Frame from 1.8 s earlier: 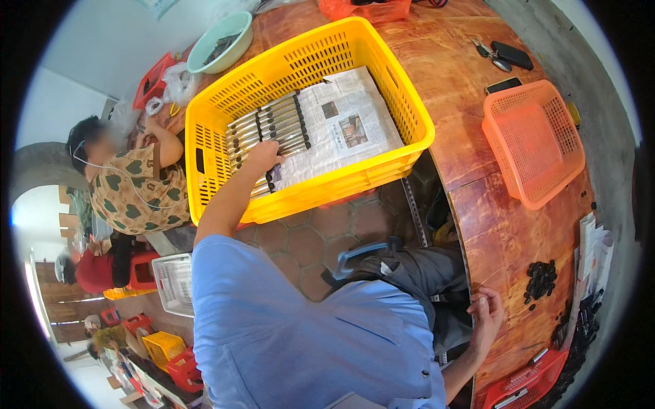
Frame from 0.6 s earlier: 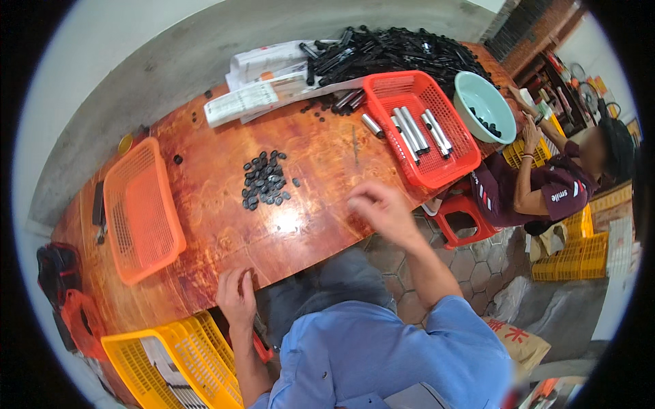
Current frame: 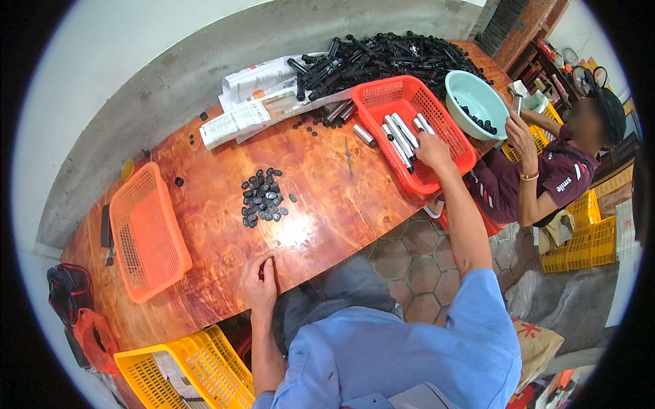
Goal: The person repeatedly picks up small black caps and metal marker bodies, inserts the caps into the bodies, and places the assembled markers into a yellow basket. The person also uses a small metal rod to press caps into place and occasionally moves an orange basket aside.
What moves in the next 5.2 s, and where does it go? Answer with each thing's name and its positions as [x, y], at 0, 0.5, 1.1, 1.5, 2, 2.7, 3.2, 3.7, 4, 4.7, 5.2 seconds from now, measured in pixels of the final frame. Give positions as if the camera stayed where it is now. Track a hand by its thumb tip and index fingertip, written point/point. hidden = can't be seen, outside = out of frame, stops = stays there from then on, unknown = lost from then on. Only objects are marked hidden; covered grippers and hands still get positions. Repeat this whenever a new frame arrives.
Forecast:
silver metal marker body: [406, 132] [344, 174] [277, 253] [279, 254] [279, 253] [278, 256] [280, 254] [281, 255] [282, 255] [291, 276] [305, 283]
small black oval cap: hidden hidden [296, 196] [288, 189] [306, 208] [313, 219] [313, 221] [307, 222] [279, 243] hidden hidden
left hand: [268, 260]/[268, 256] [282, 257]/[277, 239] [278, 248]/[280, 232] [279, 248]/[280, 232] [280, 247]/[282, 233] [279, 247]/[284, 237] [280, 248]/[283, 236] [278, 246]/[285, 235] [281, 247]/[281, 230] [288, 257]/[305, 254] [300, 261]/[321, 264]
right hand: [422, 148]/[422, 144] [370, 203]/[360, 189] [302, 200]/[297, 187] [291, 195]/[288, 184] [312, 211]/[310, 203] [309, 204]/[308, 197] [316, 224]/[315, 211] [312, 228]/[310, 217] [287, 248]/[281, 237] [300, 242]/[298, 228] [304, 245]/[299, 247]

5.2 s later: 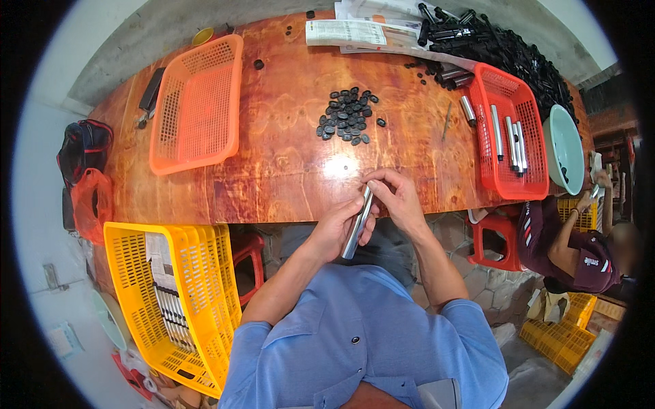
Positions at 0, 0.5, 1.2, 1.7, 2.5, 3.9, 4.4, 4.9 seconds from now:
silver metal marker body: [357, 222] [363, 214] [364, 172] [363, 170] [367, 174] [346, 192] [155, 287] [177, 292]
left hand: [358, 197]/[376, 209] [367, 199]/[379, 205] [363, 183]/[363, 162] [362, 181]/[365, 160] [362, 185]/[366, 167] [351, 198]/[348, 177] [160, 286]/[149, 284] [177, 294]/[173, 297]
right hand: [370, 182]/[363, 182] [380, 181]/[372, 173] [386, 157]/[378, 154] [387, 171]/[382, 162] [386, 154]/[390, 142] [409, 131]/[413, 121] [314, 171]/[308, 158] [310, 172]/[308, 166]

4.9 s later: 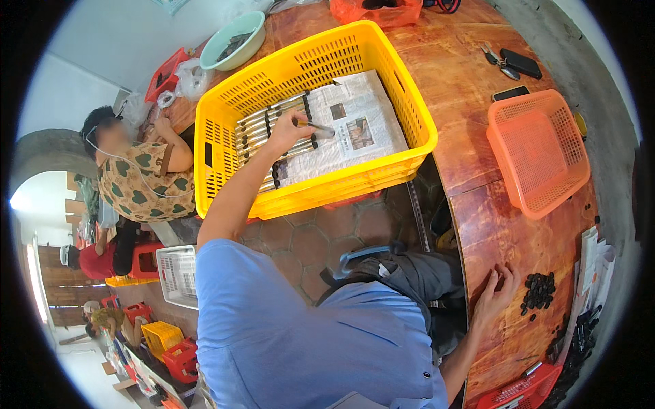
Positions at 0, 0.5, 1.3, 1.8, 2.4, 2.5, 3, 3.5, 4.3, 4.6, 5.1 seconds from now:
silver metal marker body: [315, 129] [304, 157] [295, 160] hidden hidden hidden hidden hidden hidden hidden hidden
silver metal marker body: [519, 392] [519, 392] [519, 392] [519, 392] [519, 392] [519, 392] [517, 388] [517, 350] [497, 302] stops
left hand: [313, 130]/[304, 123] [296, 165]/[292, 156] [279, 158]/[272, 151] [427, 209]/[423, 200] [483, 291]/[480, 286] [482, 290]/[480, 285] [483, 291]/[482, 286] [503, 317]/[511, 310] [502, 298]/[507, 297] [502, 300]/[508, 296] [502, 304]/[509, 294]
right hand: [497, 272]/[500, 267] [497, 272]/[502, 267] [497, 271]/[500, 267] [493, 279]/[495, 276] [510, 397]/[514, 396] [507, 401]/[510, 401] [503, 395]/[504, 395] [499, 362]/[507, 343] [515, 312]/[524, 307] [511, 315]/[520, 311] [507, 316]/[515, 314]

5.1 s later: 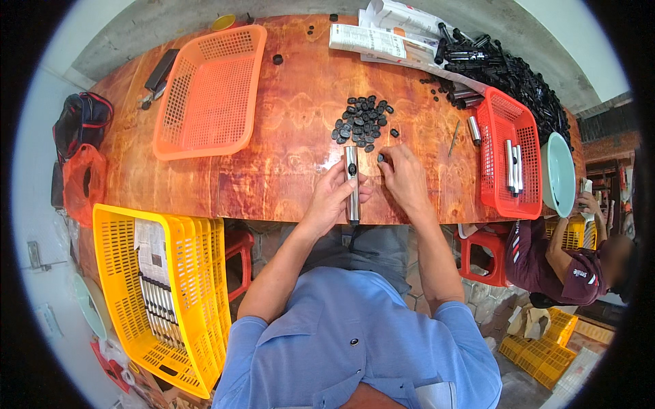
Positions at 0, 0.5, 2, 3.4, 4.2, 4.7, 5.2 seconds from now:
silver metal marker body: [352, 185] [352, 186] [370, 212] [374, 174] [371, 174] [373, 175] [370, 170]
small black oval cap: [381, 158] [357, 171] hidden hidden hidden hidden hidden
left hand: [355, 178]/[355, 160] [356, 183]/[358, 161] [373, 197]/[378, 200] [363, 186]/[371, 167] [364, 187]/[370, 170] [362, 195]/[367, 176] [371, 179]/[371, 171]
right hand: [384, 164]/[385, 154] [365, 178]/[365, 166] [387, 180]/[384, 164] [388, 177]/[387, 168] [380, 141]/[397, 123] [377, 149]/[396, 126] [407, 138]/[413, 127]

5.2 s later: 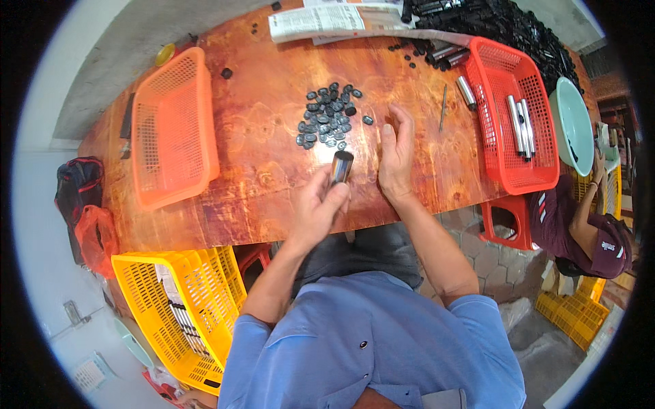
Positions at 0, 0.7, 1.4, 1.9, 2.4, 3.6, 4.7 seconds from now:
silver metal marker body: [339, 179] [339, 208] [271, 209] [267, 208] [164, 311] [228, 322] hidden
left hand: [346, 184]/[348, 173] [352, 221]/[346, 197] [280, 213]/[258, 207] [263, 219]/[257, 215] [175, 319]/[168, 315] [221, 326]/[220, 331] [327, 207]/[316, 190]
right hand: [383, 125]/[390, 107] [379, 122]/[386, 108] [388, 115]/[394, 101] [385, 106]/[388, 93] [386, 103]/[393, 90] [388, 102]/[398, 89] [411, 170]/[414, 159]

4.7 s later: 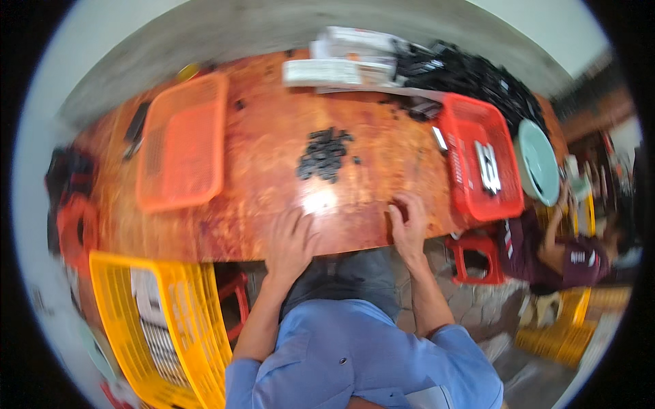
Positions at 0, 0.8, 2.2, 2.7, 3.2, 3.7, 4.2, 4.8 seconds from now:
silver metal marker body: [483, 167] [486, 166] [320, 222] [323, 220] [323, 220] [325, 221] [323, 226] [342, 261]
small black oval cap: hidden hidden [349, 175] [363, 187] [346, 197] [326, 210] hidden hidden
left hand: [319, 235]/[311, 217] [320, 233]/[315, 218] [318, 212]/[322, 200] [324, 217]/[322, 194] [326, 218]/[323, 191] [327, 220]/[322, 193] [322, 215]/[323, 197] [342, 236]/[357, 247]
right hand: [394, 207]/[398, 197] [471, 177]/[475, 173] [367, 189]/[354, 176] [365, 191]/[365, 180] [352, 205]/[352, 192] [335, 217]/[330, 204] [332, 223]/[328, 208] [343, 227]/[342, 220]

